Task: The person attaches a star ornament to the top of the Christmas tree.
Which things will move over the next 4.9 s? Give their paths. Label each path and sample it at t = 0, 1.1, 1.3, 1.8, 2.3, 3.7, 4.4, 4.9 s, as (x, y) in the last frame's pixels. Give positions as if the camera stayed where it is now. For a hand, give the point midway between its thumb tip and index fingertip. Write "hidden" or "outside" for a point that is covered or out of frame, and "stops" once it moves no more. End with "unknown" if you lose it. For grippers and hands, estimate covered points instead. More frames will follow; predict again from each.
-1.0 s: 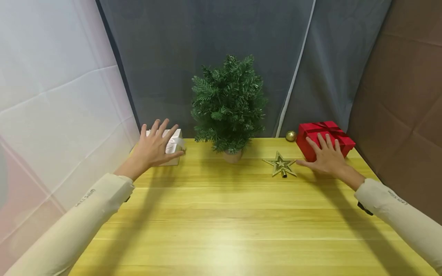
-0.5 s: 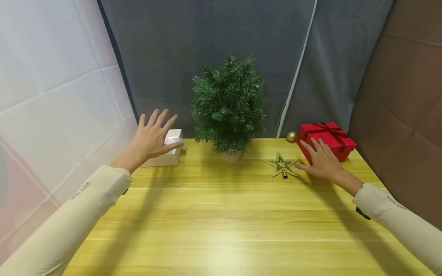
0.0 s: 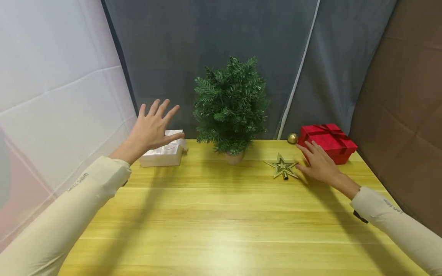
gold star tree topper: (281, 167) (281, 167) (281, 167) (281, 168) (280, 167) (275, 166) (281, 153) (290, 135)
left hand: (172, 121) (180, 93) (182, 89) (194, 79) (205, 76) (208, 84) stops
right hand: (287, 155) (281, 161) (280, 163) (280, 164) (280, 164) (277, 160) (283, 148) (291, 132)

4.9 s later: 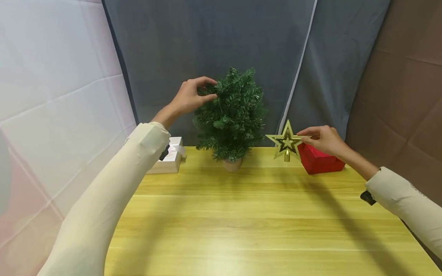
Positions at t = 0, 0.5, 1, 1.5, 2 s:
gold star tree topper: (287, 142) (293, 122) (298, 99) (297, 88) (292, 77)
right hand: (289, 139) (296, 118) (302, 94) (302, 82) (297, 71)

